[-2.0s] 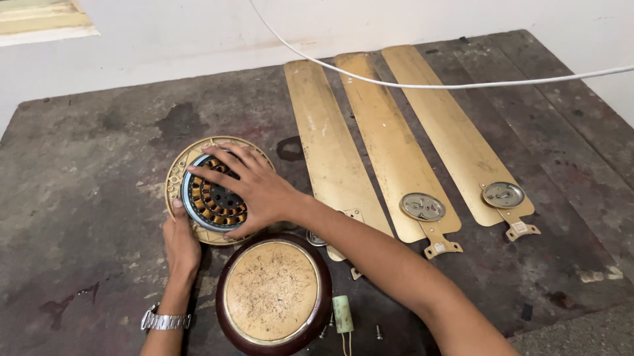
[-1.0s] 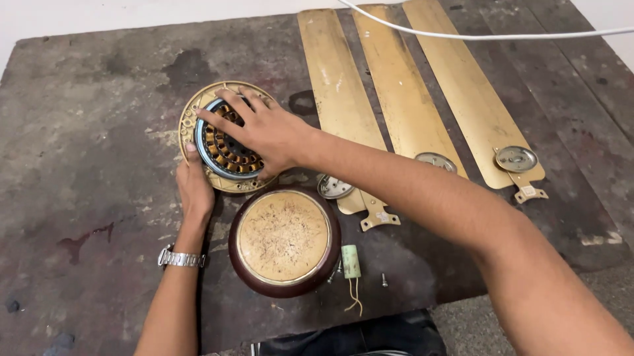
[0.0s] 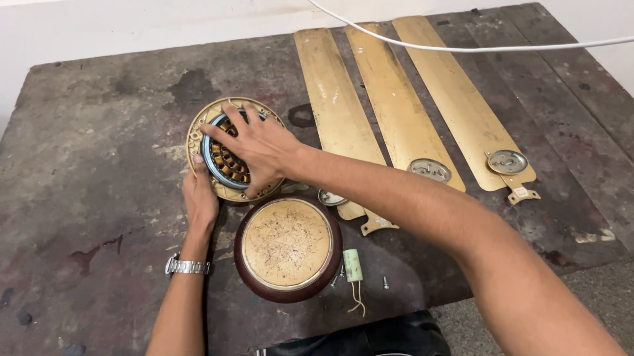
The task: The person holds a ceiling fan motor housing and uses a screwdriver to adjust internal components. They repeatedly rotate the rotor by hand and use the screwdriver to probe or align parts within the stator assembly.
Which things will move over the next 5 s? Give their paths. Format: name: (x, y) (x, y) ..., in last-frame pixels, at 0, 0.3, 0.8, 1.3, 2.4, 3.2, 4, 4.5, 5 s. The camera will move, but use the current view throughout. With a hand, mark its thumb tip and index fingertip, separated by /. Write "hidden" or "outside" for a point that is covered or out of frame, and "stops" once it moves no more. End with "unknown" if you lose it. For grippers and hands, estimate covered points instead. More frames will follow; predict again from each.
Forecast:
right hand: (252, 196)/(204, 124) (253, 196)/(200, 127) (230, 190)/(216, 110) (228, 194)/(209, 112) (228, 194)/(214, 110) (230, 195)/(212, 115) (225, 191)/(216, 115) stops

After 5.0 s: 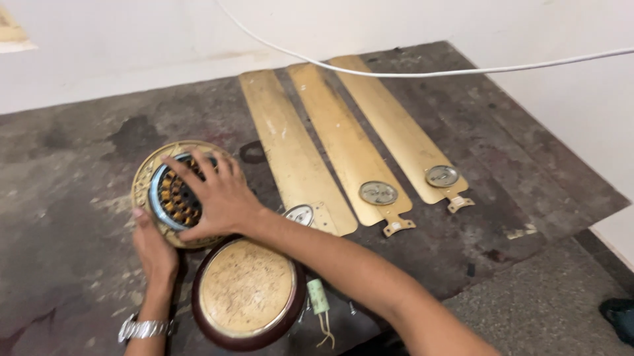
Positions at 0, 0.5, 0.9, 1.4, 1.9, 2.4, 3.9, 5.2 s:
black-handled screwdriver: hidden hidden hidden hidden hidden hidden (251, 191) (262, 158)
left hand: (134, 210)/(163, 202) (133, 211)/(164, 211) (131, 210)/(160, 206) (132, 208)/(162, 205) (157, 202)/(169, 210) (155, 204)/(172, 215) (156, 203)/(172, 217) (155, 206)/(167, 214)
right hand: (176, 241)/(165, 160) (171, 238)/(161, 161) (168, 239)/(161, 160) (168, 236)/(165, 157) (171, 239)/(166, 158) (216, 172)/(222, 148) (253, 203)/(251, 187) (265, 160)/(273, 150)

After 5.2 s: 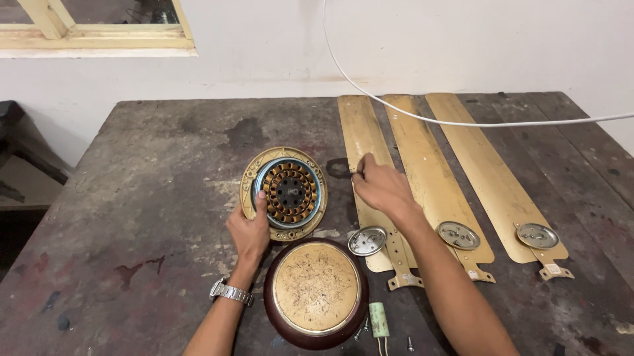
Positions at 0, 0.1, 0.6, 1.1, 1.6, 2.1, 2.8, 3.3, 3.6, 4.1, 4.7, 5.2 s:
black-handled screwdriver: (355, 175) (354, 169) (347, 176) (338, 187) (326, 188) (329, 198) (322, 204) (330, 202) (326, 203) (326, 204) (330, 190) (327, 192)
left hand: (261, 195)/(263, 205) (261, 196)/(263, 205) (265, 200)/(266, 209) (269, 199)/(266, 197) stops
right hand: (358, 177)/(366, 170) (350, 176)/(363, 169) (327, 178)/(333, 173) (331, 187)/(329, 183) (315, 188)/(315, 180) (320, 200)/(322, 193) (316, 210)/(313, 202) (320, 206)/(317, 199) (320, 209)/(316, 203) (318, 210)/(316, 203) (324, 195)/(322, 189) (320, 197)/(319, 190)

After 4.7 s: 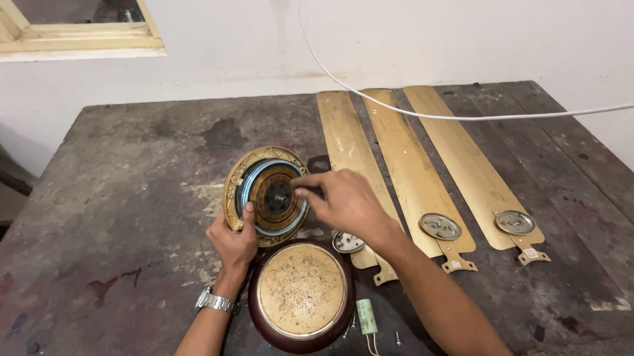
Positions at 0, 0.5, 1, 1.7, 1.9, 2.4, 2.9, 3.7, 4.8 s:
black-handled screwdriver: (308, 190) (305, 192) (310, 193) (309, 196) (309, 199) (306, 201) (306, 188) (311, 193) (308, 204)
right hand: (302, 195)/(300, 189) (298, 198)/(297, 190) (305, 200)/(301, 193) (302, 204)/(297, 196) (301, 208)/(295, 200) (286, 206)/(280, 194) (299, 199)/(297, 189) (305, 205)/(304, 190) (298, 213)/(292, 201)

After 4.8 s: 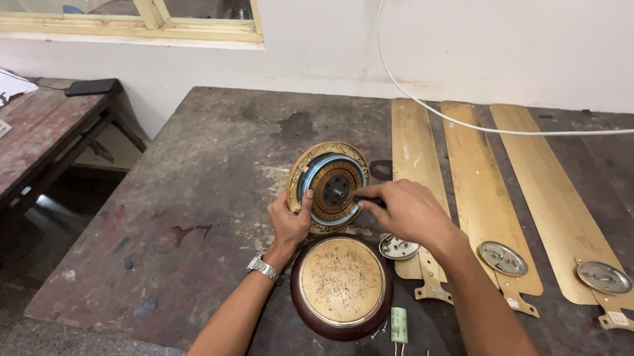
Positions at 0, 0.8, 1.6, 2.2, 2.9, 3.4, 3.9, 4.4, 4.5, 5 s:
fan motor housing with copper coils: (329, 188) (330, 184) (342, 184) (357, 182) (363, 182) (390, 169) stops
round maroon and cream fan cover: (341, 285) (341, 285) (341, 285) (341, 285) (341, 285) (341, 285) (350, 284) (343, 279) (329, 296) (327, 294)
black-handled screwdriver: (369, 200) (372, 186) (405, 208) (398, 228) (396, 233) (416, 219) (444, 200) (452, 198) (454, 198) (449, 201)
left hand: (310, 192)/(308, 195) (310, 190)/(307, 190) (305, 182)/(299, 190) (306, 181)/(299, 182) (306, 181)/(301, 186) (338, 204)/(325, 193) (394, 287)/(392, 243) (388, 268)/(381, 233) (380, 264)/(369, 234) (313, 188)/(304, 176)
right hand: (358, 205)/(355, 194) (365, 191)/(363, 178) (407, 216)/(401, 200) (401, 239)/(397, 220) (397, 243)/(393, 223) (415, 228)/(415, 211) (448, 208)/(443, 195) (458, 206)/(452, 194) (461, 206)/(454, 194) (456, 208)/(450, 197)

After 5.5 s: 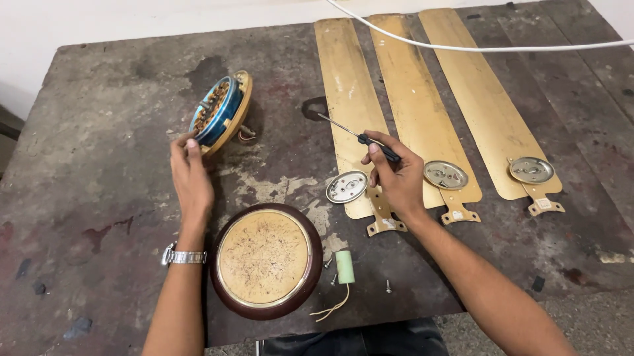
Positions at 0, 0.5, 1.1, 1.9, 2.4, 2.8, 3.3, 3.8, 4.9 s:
fan motor housing with copper coils: (220, 114) (220, 125) (262, 132) (248, 136) (239, 135) (241, 136) (246, 133) (244, 132) (236, 143)
black-handled screwdriver: (364, 139) (358, 144) (351, 150) (321, 146) (310, 141) (314, 134) (313, 135) (297, 145) (301, 134)
left hand: (194, 142)/(193, 134) (201, 150)/(177, 151) (236, 155)/(201, 124) (235, 170)/(211, 130) (234, 169)/(207, 129) (234, 169)/(205, 128) (236, 171)/(209, 126) (236, 174)/(211, 128) (240, 176)/(214, 129)
right hand: (372, 148)/(365, 135) (366, 154)/(359, 140) (358, 160)/(353, 144) (320, 157)/(316, 138) (305, 148)/(304, 137) (308, 141)/(306, 130) (306, 139)/(300, 129) (290, 149)/(283, 140) (303, 135)/(303, 134)

